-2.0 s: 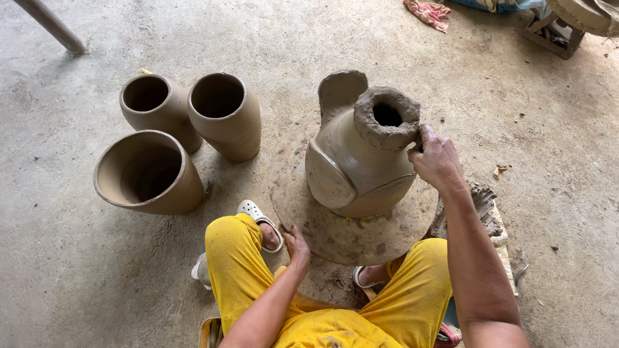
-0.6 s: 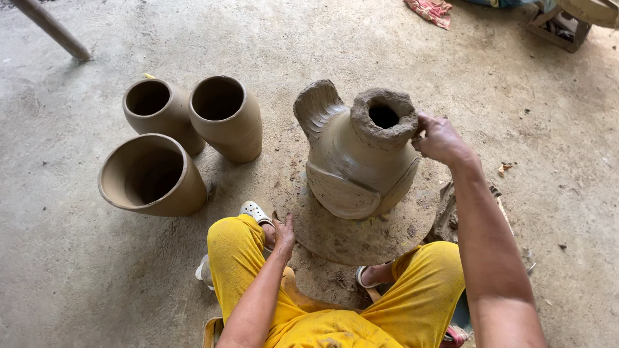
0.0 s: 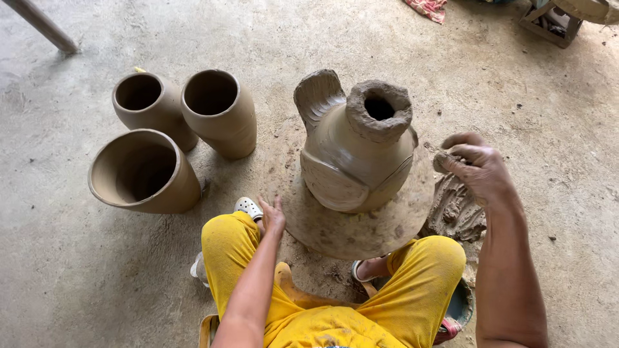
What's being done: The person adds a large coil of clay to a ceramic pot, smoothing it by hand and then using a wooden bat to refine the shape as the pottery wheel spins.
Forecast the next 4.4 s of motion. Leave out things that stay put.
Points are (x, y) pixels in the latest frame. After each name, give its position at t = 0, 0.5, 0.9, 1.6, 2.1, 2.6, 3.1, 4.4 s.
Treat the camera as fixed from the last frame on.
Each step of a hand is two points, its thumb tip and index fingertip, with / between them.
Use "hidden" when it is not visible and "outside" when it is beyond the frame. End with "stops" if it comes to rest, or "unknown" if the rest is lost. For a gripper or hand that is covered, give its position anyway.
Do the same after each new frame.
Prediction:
small lump of wet clay: (445, 160) (420, 125) (417, 126) (402, 154) (417, 124) (417, 125) (414, 141) (617, 212)
left hand: (279, 197)/(256, 198) (273, 193)/(269, 212) (280, 194)/(261, 206) (286, 201)/(268, 208) (281, 204)/(276, 208) (291, 223)/(283, 224) (332, 246)/(328, 248) (361, 286)/(361, 280)
right hand: (438, 164)/(435, 156) (412, 134)/(418, 117) (406, 125)/(407, 105) (397, 160)/(398, 154) (431, 133)/(425, 104) (423, 141)/(430, 112) (411, 149)/(430, 119) (595, 206)/(603, 200)

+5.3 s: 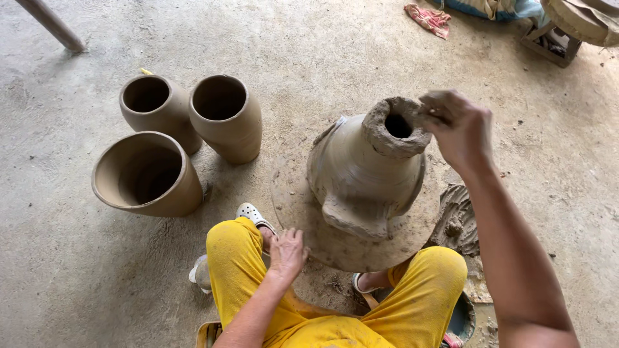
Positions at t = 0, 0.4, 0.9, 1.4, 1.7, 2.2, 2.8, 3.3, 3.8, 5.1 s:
small lump of wet clay: (431, 112) (395, 102) (396, 105) (384, 103) (376, 116) (425, 120) (396, 103) (388, 114) (436, 108) hidden
left hand: (306, 249)/(297, 234) (329, 270)/(319, 257) (329, 272)/(322, 260) (304, 236)/(277, 216) (313, 242)/(278, 225) (314, 243)/(279, 225) (304, 234)/(270, 212) (293, 221)/(266, 197) (287, 212)/(264, 184) (286, 205)/(265, 180)
right hand: (426, 112)/(427, 104) (393, 106)/(390, 90) (384, 126)/(389, 95) (388, 104)/(390, 108) (375, 121)/(373, 120) (422, 130)/(419, 129) (392, 114)/(389, 107) (381, 118)/(379, 118) (426, 116)/(425, 116) (427, 94)/(425, 89)

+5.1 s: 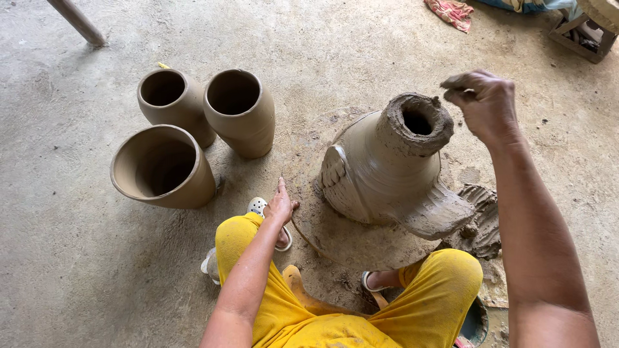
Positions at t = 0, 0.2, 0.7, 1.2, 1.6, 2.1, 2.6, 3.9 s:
bird-shaped clay pot: (387, 164) (386, 165) (383, 167) (380, 165) (380, 177) (378, 175) (386, 172) (379, 168)
left hand: (297, 202)/(277, 176) (298, 202)/(277, 175) (292, 193)/(272, 168) (408, 93)/(423, 43) (400, 106)/(399, 105) (410, 110)/(427, 97) (408, 110)/(445, 85) (399, 106)/(429, 75)
right hand: (449, 91)/(448, 85) (439, 98)/(434, 100) (459, 151)/(451, 138) (410, 234)/(410, 221) (406, 245)/(402, 242) (382, 264)/(384, 268) (355, 267)/(354, 264) (374, 245)/(387, 237)

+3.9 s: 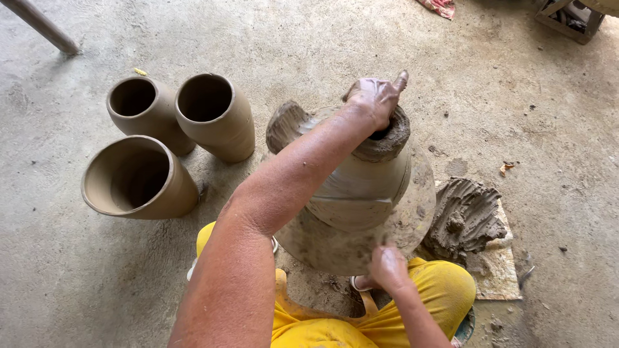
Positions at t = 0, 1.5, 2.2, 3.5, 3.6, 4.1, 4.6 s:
right hand: (359, 250)/(372, 241) (367, 252)/(382, 245) (357, 269)/(372, 266) (355, 272)/(366, 258) (348, 277)/(358, 261) (353, 277)/(361, 264) (357, 270)/(367, 261)

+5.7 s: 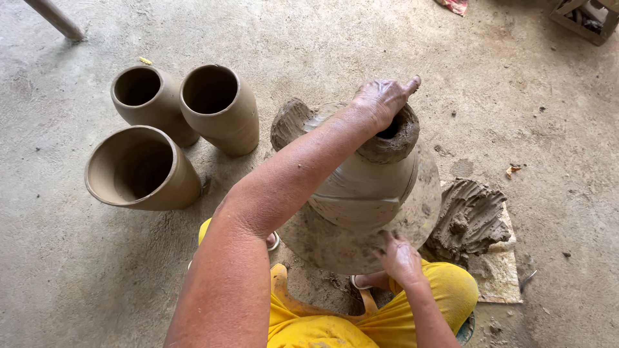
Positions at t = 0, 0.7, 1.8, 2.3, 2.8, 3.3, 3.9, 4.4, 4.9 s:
round pottery wheel: (358, 197) (357, 198) (351, 198) (351, 198) (351, 198) (329, 178) (331, 187) (348, 183) (349, 188)
left hand: (381, 105)/(420, 72) (367, 105)/(390, 61) (393, 163)/(334, 116) (413, 156)/(355, 110) (316, 142)/(275, 114) (255, 198)/(264, 197) (254, 209)/(251, 217) (277, 221)/(269, 226) (286, 246)/(276, 248)
right hand: (374, 250)/(383, 234) (337, 279)/(342, 258) (477, 120)/(440, 106) (422, 86)/(388, 89) (510, 121)/(509, 114) outside (439, 309)/(437, 306) (438, 294)/(449, 310) (438, 304)/(442, 298)

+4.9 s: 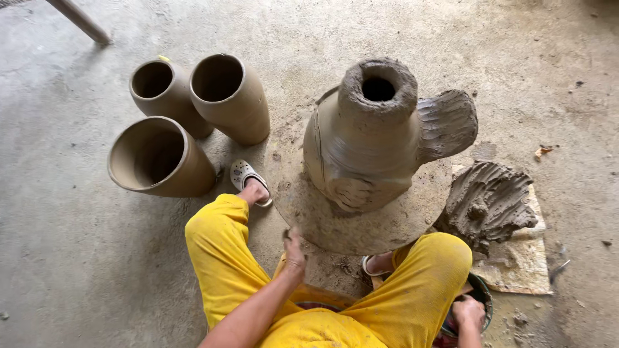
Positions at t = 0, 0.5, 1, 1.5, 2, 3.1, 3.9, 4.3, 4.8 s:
round pottery wheel: (360, 174) (366, 175) (364, 175) (369, 176) (368, 176) (370, 178) (365, 175) (362, 174) (372, 178)
left hand: (294, 228)/(286, 232) (285, 164)/(268, 168) (353, 262)/(352, 269) (366, 291)/(366, 279) (355, 298)/(358, 285) (369, 276)/(365, 265) (344, 292)/(340, 294) (284, 156)/(263, 149) (367, 283)/(368, 279)
right hand: (452, 295)/(458, 290) (498, 180)/(487, 163) (372, 85)/(366, 52) (398, 93)/(407, 66) (397, 93)/(411, 66) (398, 92)/(409, 69) (403, 91)/(409, 67) stops

